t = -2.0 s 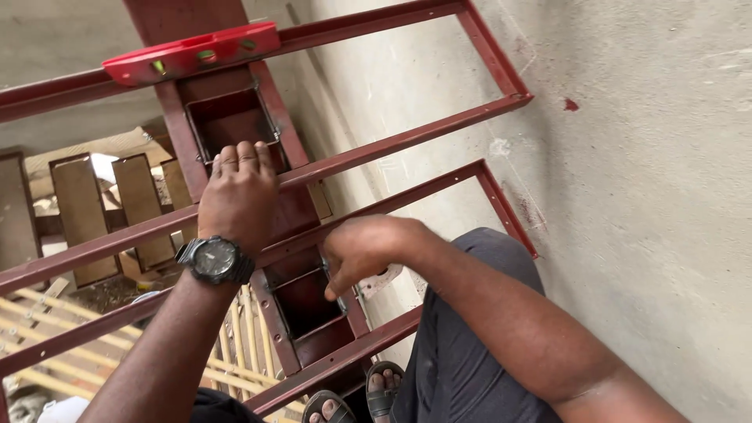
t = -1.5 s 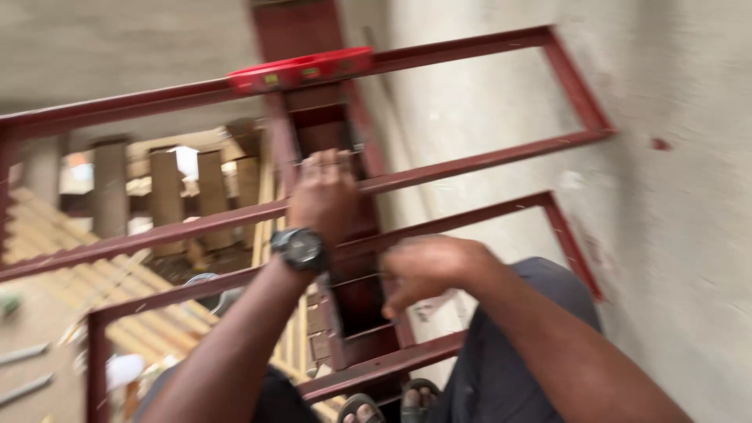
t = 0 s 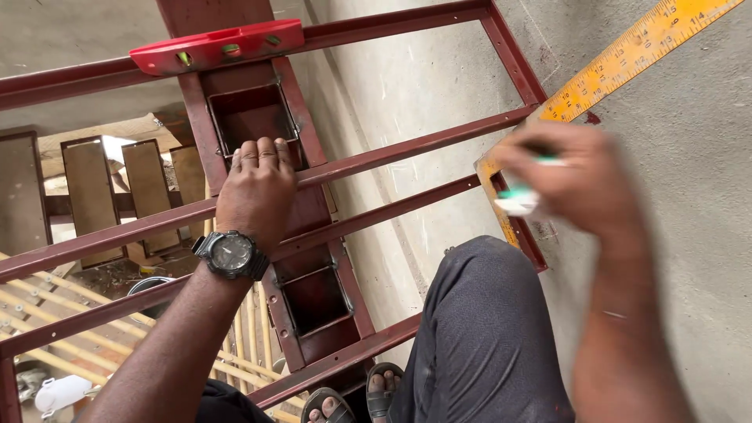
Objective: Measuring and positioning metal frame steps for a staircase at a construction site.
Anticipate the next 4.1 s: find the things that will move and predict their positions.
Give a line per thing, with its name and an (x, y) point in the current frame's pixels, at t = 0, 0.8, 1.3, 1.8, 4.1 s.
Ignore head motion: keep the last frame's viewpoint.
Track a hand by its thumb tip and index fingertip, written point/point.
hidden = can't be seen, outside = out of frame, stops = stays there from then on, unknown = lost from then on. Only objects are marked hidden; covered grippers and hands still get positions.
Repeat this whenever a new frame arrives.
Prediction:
yellow framing square: (576, 96) (560, 109) (570, 106) (561, 110) hidden
left hand: (269, 172)/(278, 137) (273, 174)/(278, 136) (273, 173)/(279, 137) (272, 172)/(277, 136) (285, 176)/(285, 141)
right hand: (496, 157)/(496, 158) (513, 237)/(521, 233) (517, 231)/(522, 233) (516, 231)/(521, 232) unknown

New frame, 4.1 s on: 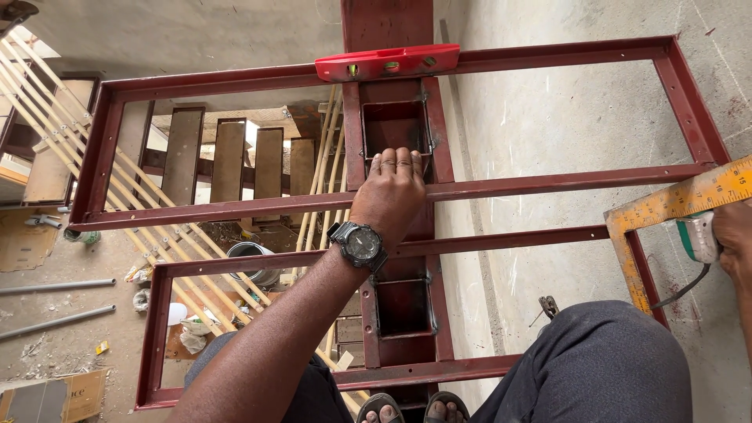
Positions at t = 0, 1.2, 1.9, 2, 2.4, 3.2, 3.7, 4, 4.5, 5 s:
green and white tape measure: hidden hidden (686, 234) (688, 234) (687, 233) (688, 235) (693, 240) (681, 250) (694, 344) (662, 307)
yellow framing square: hidden hidden (697, 186) (698, 185) (698, 185) (696, 190) (711, 191) (747, 182) outside outside
left hand: (401, 182)/(412, 150) (401, 181)/(411, 150) (403, 178)/(410, 151) (403, 179)/(411, 151) (405, 179)/(410, 151) (403, 179)/(407, 152) (403, 183)/(405, 163) (396, 185)/(406, 160) (393, 179)/(407, 151) (407, 200)/(401, 194)

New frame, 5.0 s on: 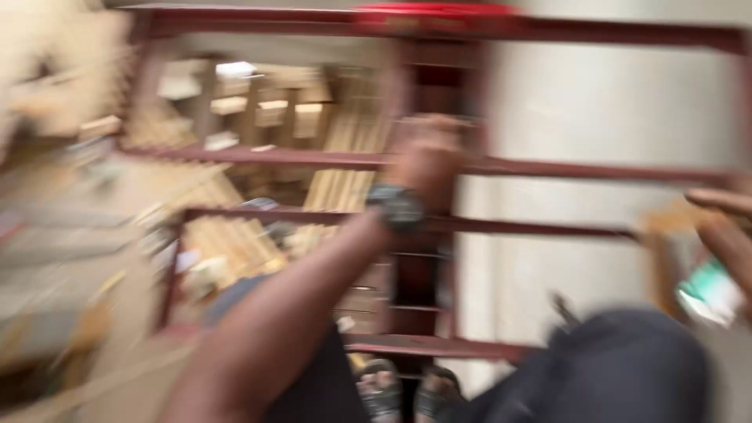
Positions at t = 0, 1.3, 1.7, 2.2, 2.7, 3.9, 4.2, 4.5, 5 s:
green and white tape measure: (709, 294) (666, 217) (663, 205) (664, 202) (633, 194) (535, 276) (539, 236) (556, 201) (545, 200)
dark red rectangular metal step frame: (437, 92) (431, 91) (431, 93) (432, 96) (431, 93) (429, 93) (429, 92) (424, 95) (421, 96)
left hand: (445, 158)/(439, 151) (438, 144)/(446, 117) (433, 147)/(447, 116) (437, 144)/(446, 120) (437, 142)/(443, 119) (420, 151)/(443, 119) (419, 153)/(442, 120) (417, 156)/(439, 121) (412, 156)/(435, 121)
right hand: (699, 222)/(689, 209) (727, 159)/(677, 180) (726, 162)/(682, 167) (725, 158)/(676, 166) (689, 151)/(639, 167) (487, 233)/(515, 238) (533, 177)/(532, 203) (603, 154)/(564, 167) (594, 161)/(553, 168)

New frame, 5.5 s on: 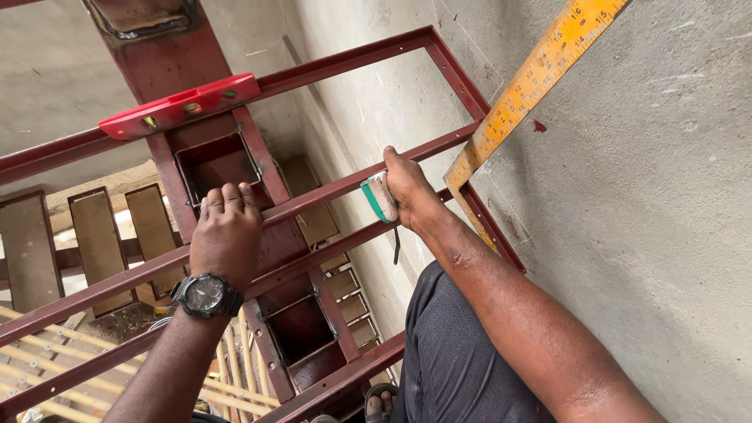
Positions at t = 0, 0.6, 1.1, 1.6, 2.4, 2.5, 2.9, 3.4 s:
green and white tape measure: (380, 197) (380, 197) (381, 199) (403, 190) (413, 188) stops
dark red rectangular metal step frame: (216, 166) (217, 165) (221, 166) (230, 161) (235, 168) stops
left hand: (239, 220)/(242, 182) (241, 218)/(243, 181) (245, 217)/(247, 183) (254, 215)/(248, 185) (263, 207)/(253, 188) stops
right hand: (392, 148)/(374, 164) (394, 150)/(378, 166) (396, 151)/(380, 167) (403, 143)/(388, 158) (409, 143)/(396, 168) (409, 143)/(396, 168) stops

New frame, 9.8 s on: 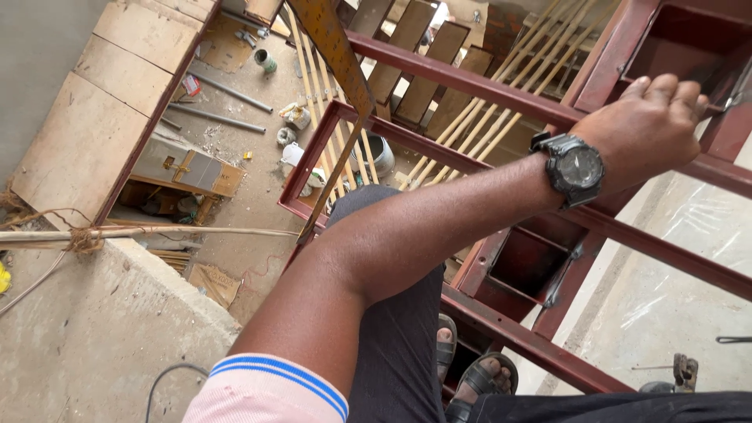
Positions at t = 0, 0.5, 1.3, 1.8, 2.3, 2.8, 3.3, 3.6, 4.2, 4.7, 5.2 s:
green and white tape measure: hidden outside outside outside outside outside (699, 245) (659, 220) (596, 182) stops
dark red rectangular metal step frame: (687, 56) (673, 57) (670, 61) (666, 63) (665, 64) (671, 60) (669, 61) (670, 59) (677, 47) (723, 42) (661, 68)
black welding electrode holder: (683, 376) (683, 376) (683, 376) (683, 376) (683, 376) (683, 376) (683, 376) (683, 376) (655, 381) (636, 384) hidden
left hand: (673, 116)/(702, 87) (661, 131)/(671, 109) (636, 134)/(680, 97) (632, 135)/(725, 111) (625, 138)/(715, 115) (636, 131)/(718, 110) (633, 143)/(716, 110) (633, 139)/(717, 110) (603, 128)/(691, 103) (640, 118)/(687, 101) (601, 144)/(692, 112)

